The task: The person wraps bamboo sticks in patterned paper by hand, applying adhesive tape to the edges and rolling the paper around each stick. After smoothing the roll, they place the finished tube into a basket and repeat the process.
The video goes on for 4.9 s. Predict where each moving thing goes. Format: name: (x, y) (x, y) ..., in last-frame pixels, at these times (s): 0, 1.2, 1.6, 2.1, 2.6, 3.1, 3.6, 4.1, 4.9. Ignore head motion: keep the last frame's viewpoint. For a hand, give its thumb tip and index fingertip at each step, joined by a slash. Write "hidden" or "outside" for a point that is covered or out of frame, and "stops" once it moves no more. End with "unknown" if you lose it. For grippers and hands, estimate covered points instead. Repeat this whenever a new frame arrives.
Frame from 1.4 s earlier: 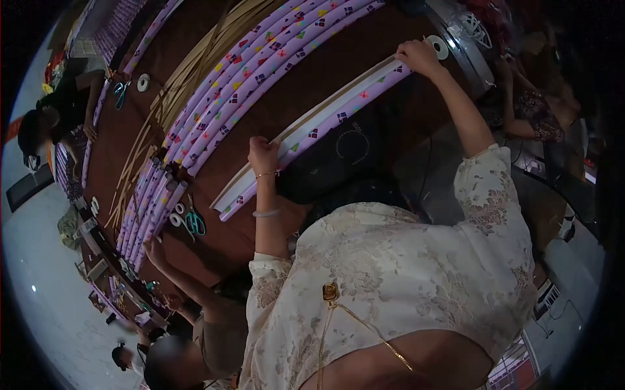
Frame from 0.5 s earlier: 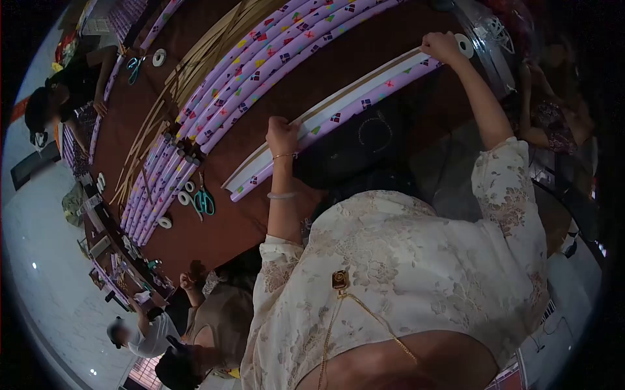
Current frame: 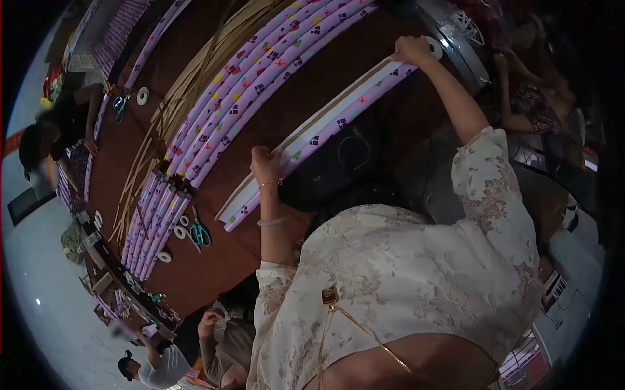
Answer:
purple patterned paper roll: (318, 133) (321, 132) (319, 133) (321, 131) (314, 135) (313, 135) (322, 129) (319, 130) (300, 147)
thin bamboo stick: (311, 120) (313, 120) (312, 121) (314, 119) (307, 123) (305, 123) (314, 117) (310, 118) (292, 136)
right hand: (396, 59)/(402, 53) (406, 54)/(412, 54) (402, 55)/(409, 52) (405, 54)/(411, 47) (337, 119)/(328, 112) (341, 111)/(333, 105) (400, 59)/(392, 54) (419, 39)/(412, 39) (304, 122)/(302, 119)

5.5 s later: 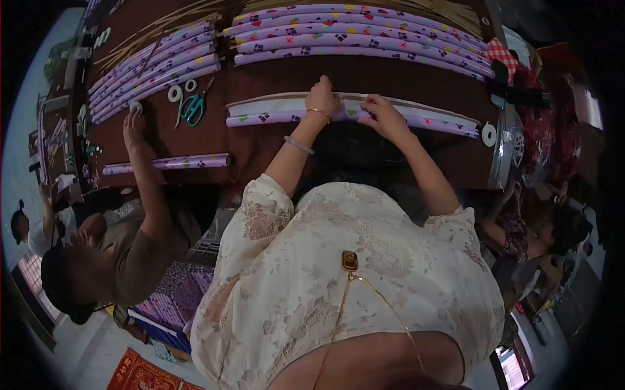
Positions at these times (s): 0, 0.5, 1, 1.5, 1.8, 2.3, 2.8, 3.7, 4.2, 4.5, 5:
purple patterned paper roll: (352, 112) (352, 112) (355, 112) (351, 112) (353, 111) (353, 102) (349, 104) (366, 102) stops
thin bamboo stick: (352, 97) (352, 96) (358, 96) (353, 95) (356, 93) (358, 79) (352, 81) (369, 86) stops
left hand: (338, 97)/(326, 88) (336, 94)/(331, 86) (336, 92)/(328, 88) (286, 119)/(285, 108) (286, 115)/(287, 107) (281, 107)/(282, 99) (283, 115)/(282, 104) (277, 115)/(277, 104) (280, 120)/(279, 106) (276, 116)/(279, 103) (270, 108)/(276, 97)
right hand: (362, 120)/(363, 106) (362, 121)/(363, 102) (364, 120)/(364, 104) (369, 120)/(370, 105) (424, 129)/(423, 117) (419, 122)/(422, 109) (417, 119)/(420, 108) (417, 120)/(420, 107) (417, 117)/(421, 107) (422, 115)/(426, 103) (424, 111)/(424, 102)

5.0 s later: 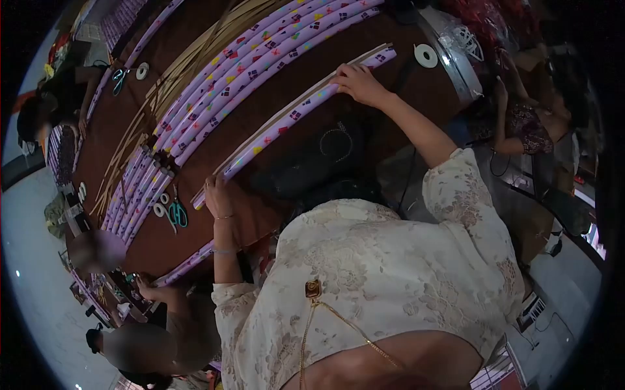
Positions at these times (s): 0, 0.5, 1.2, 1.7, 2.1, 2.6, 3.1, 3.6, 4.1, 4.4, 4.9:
purple patterned paper roll: (286, 121) (280, 128) (271, 136) (270, 139) (267, 138) (267, 142) (269, 139) (284, 128) (289, 128) (286, 129) (281, 129)
thin bamboo stick: (281, 113) (275, 120) (268, 129) (266, 132) (263, 133) (262, 137) (265, 133) (281, 123) (286, 123) (282, 123) (278, 124)
left hand: (221, 184)/(219, 173) (226, 182)/(218, 176) (225, 186)/(220, 178) (225, 187)/(219, 177) (226, 187)/(214, 178) (206, 201)/(201, 212) (206, 203)/(201, 211) (207, 201)/(204, 211) (207, 206)/(203, 214) (204, 204)/(192, 211) (235, 181)/(225, 172)

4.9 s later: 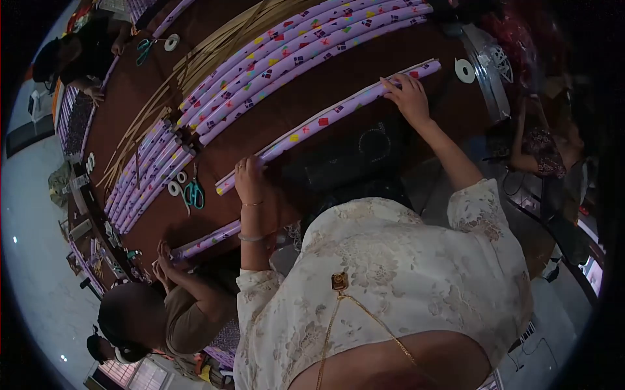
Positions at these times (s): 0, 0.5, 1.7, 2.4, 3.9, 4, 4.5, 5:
purple patterned paper roll: (320, 121) (318, 120) (323, 95) (326, 91) (329, 90) (329, 90) (326, 90) (320, 93)
left hand: (263, 167)/(254, 157) (259, 165)/(254, 157) (246, 146)/(245, 140) (242, 142)/(240, 137) stops
right hand: (388, 95)/(385, 80) (387, 92)/(389, 80) (379, 76)/(374, 65) (407, 69)/(406, 51) (436, 45)/(435, 45) (435, 45)/(437, 44) (409, 59)/(437, 45) (417, 59)/(437, 50)

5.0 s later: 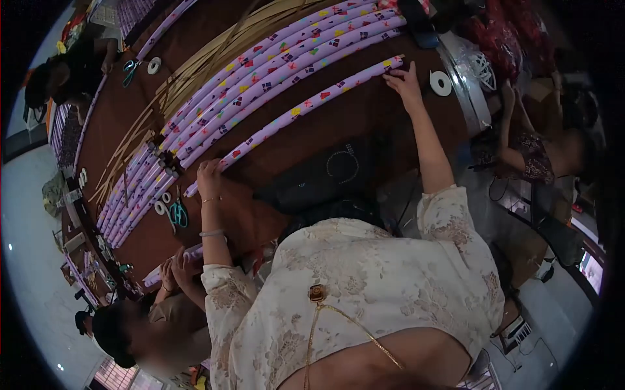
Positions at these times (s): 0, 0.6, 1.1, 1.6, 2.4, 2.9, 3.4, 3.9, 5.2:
purple patterned paper roll: (290, 116) (283, 121) (279, 123) (279, 124) (273, 126) (270, 128) (272, 125) (268, 129) (265, 128)
left hand: (219, 165)/(216, 160) (221, 164)/(218, 160) (220, 164)/(217, 160) (217, 164)/(216, 159) (297, 131)/(272, 113) (239, 156)/(219, 146) unknown
right hand: (388, 74)/(410, 63) (348, 110)/(333, 96) (344, 91)/(334, 88) (342, 96)/(336, 80) (343, 93)/(338, 83) (317, 107)/(310, 98) (317, 106)/(313, 99) (301, 115)/(295, 110) (289, 112)/(295, 103)

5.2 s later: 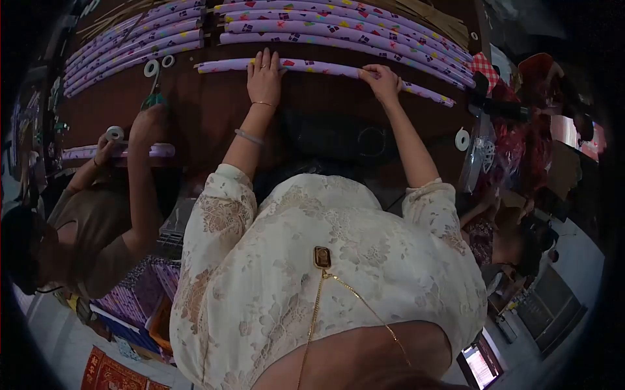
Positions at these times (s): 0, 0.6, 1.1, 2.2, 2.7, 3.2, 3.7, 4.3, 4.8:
purple patterned paper roll: (330, 68) (331, 68) (334, 70) (330, 70) (325, 68) (322, 68) (319, 68) (326, 70) (351, 34)
left hand: (284, 69)/(276, 52) (283, 69)/(276, 53) (282, 69)/(276, 52) (280, 70)/(274, 53) (284, 69)/(275, 52) (290, 71)/(284, 50) (259, 76)/(247, 55) (223, 67)/(214, 72) (222, 45)/(217, 36)
right hand: (359, 73)/(365, 70) (367, 83)/(368, 71) (363, 75)/(364, 71) (372, 75)/(371, 66) (351, 70)/(346, 62) (356, 84)/(350, 68) (361, 82)/(356, 68) (365, 84)/(362, 68) (392, 37)/(392, 25)

